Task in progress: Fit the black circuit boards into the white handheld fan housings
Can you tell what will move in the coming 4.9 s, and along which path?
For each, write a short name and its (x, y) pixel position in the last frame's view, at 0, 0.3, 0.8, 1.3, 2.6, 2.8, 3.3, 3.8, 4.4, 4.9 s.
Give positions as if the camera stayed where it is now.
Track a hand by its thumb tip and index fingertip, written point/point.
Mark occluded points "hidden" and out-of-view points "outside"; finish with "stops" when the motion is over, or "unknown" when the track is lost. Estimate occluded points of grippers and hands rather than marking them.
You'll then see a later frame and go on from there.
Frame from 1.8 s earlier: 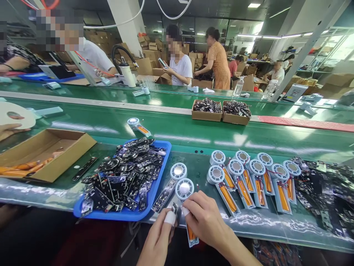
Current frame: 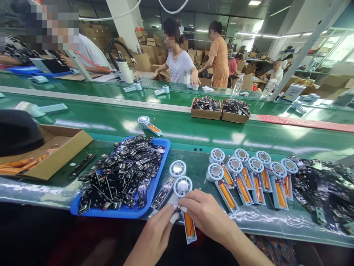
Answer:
black circuit board: (175, 211) (177, 210) (170, 213) (174, 213) (171, 220) (168, 222) (167, 220) (168, 217) hidden hidden
left hand: (172, 215)/(183, 209) (175, 214)/(184, 206) (171, 215)/(174, 201) (169, 217)/(173, 218) (173, 221)/(176, 208) (173, 219)/(177, 207) (172, 217)/(178, 209) (169, 215)/(177, 195) (170, 219)/(188, 200) unknown
right hand: (185, 207)/(178, 210) (184, 206)/(179, 206) (199, 198)/(192, 197) (183, 203)/(170, 206) (184, 206)/(178, 208) (186, 204)/(178, 206) (183, 206)/(175, 209) (197, 210)/(190, 206) (193, 206)/(194, 197) (183, 197)/(183, 198)

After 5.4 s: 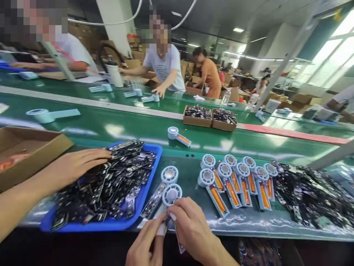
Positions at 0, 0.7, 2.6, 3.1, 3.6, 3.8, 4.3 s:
pale fan housing with orange battery: (175, 208) (174, 216) (176, 211) (172, 211) (168, 204) (167, 201) (170, 206)
black circuit board: (167, 220) (159, 225) hidden (183, 210) (184, 200) (188, 197) (180, 223)
right hand: (178, 213)/(166, 211) (178, 208)/(169, 212) (174, 212)/(172, 209) (181, 214)/(177, 208) (182, 206)/(179, 192) (186, 199)/(180, 190) (167, 232)/(180, 246)

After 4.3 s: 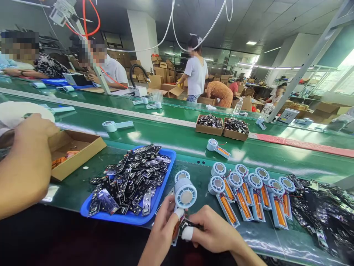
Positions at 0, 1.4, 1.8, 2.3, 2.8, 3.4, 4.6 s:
pale fan housing with orange battery: (182, 208) (189, 207) (187, 206) (186, 199) (195, 198) (200, 192) (212, 137)
pale fan housing with fitted board: (177, 185) (177, 185) (177, 185) (177, 185) (177, 185) (179, 189) (203, 138)
black circuit board: (191, 225) (199, 220) (199, 217) (196, 214) (198, 207) (201, 199) hidden
left hand: (177, 206)/(177, 195) (184, 212)/(184, 199) (184, 209)/(183, 198) (181, 204)/(178, 194) (189, 203)/(190, 195) (175, 198)/(180, 194) unknown
right hand: (180, 230)/(190, 248) (195, 208)/(195, 239) (196, 213)/(191, 221) (193, 220)/(190, 200) (198, 224)/(194, 199) (198, 211)/(199, 191) (201, 147)/(206, 141)

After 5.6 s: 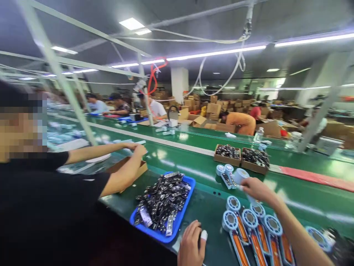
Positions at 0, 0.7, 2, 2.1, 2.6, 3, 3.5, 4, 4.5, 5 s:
pale fan housing with orange battery: (244, 183) (209, 226) (209, 228) (209, 228) (207, 229) (204, 232) (201, 230) (199, 237) stops
black circuit board: hidden hidden (184, 233) (185, 236) (188, 229) (191, 241) (184, 239) (179, 245) (187, 245) (188, 245)
left hand: (201, 234)/(204, 231) (173, 186)/(177, 186) (189, 227)/(185, 241) (191, 226)/(187, 242) (193, 226)/(195, 228) (199, 238)/(200, 235) (194, 237)/(193, 237) (188, 240)/(190, 241) (189, 244)/(191, 258) (184, 249)/(191, 256)
right hand: (223, 180)/(224, 177) (210, 243)/(207, 231) (222, 225)/(214, 220) (221, 226)/(214, 220) (212, 233)/(205, 230) (209, 236)/(204, 237) (201, 246)/(191, 234) (198, 240)/(190, 239) (196, 238)/(191, 243) (195, 236)/(190, 241)

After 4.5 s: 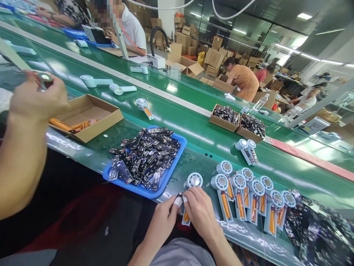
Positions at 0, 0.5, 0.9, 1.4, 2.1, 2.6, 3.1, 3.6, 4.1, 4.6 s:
left hand: (179, 201)/(180, 210) (173, 203)/(180, 207) (175, 203)/(177, 211) (171, 200)/(177, 197) (171, 204)/(182, 193) (178, 201)/(184, 199) (186, 199)/(183, 210) (182, 194)/(183, 204) (177, 192)/(178, 205) (183, 199)/(183, 203)
right hand: (187, 196)/(181, 199) (186, 195)/(180, 198) (187, 195)/(180, 197) (203, 203)/(195, 194) (191, 192)/(181, 194) (185, 194)/(178, 197) (186, 192)/(181, 195) (187, 194)/(181, 193) (186, 198)/(179, 200) (188, 200)/(181, 201)

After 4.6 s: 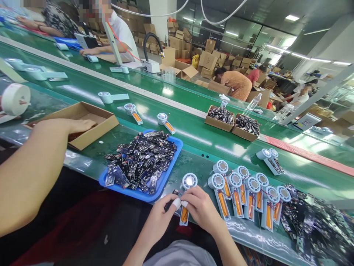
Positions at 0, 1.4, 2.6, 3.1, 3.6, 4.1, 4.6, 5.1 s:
black circuit board: (171, 201) (170, 201) (169, 200) (172, 198) (176, 199) (174, 204) (177, 207) (174, 210)
left hand: (180, 199)/(180, 204) (177, 199)/(183, 193) (168, 202)/(179, 189) (164, 204)/(184, 193) (173, 200)/(178, 187) (174, 203)/(182, 195) (176, 205)/(184, 196) (177, 206)/(183, 197)
right hand: (185, 200)/(178, 202) (184, 193)/(177, 194) (186, 212)/(177, 216) (185, 193)/(184, 191) (188, 195)/(182, 195) (189, 198)/(183, 198) (188, 198)/(183, 200) (186, 198)/(182, 202)

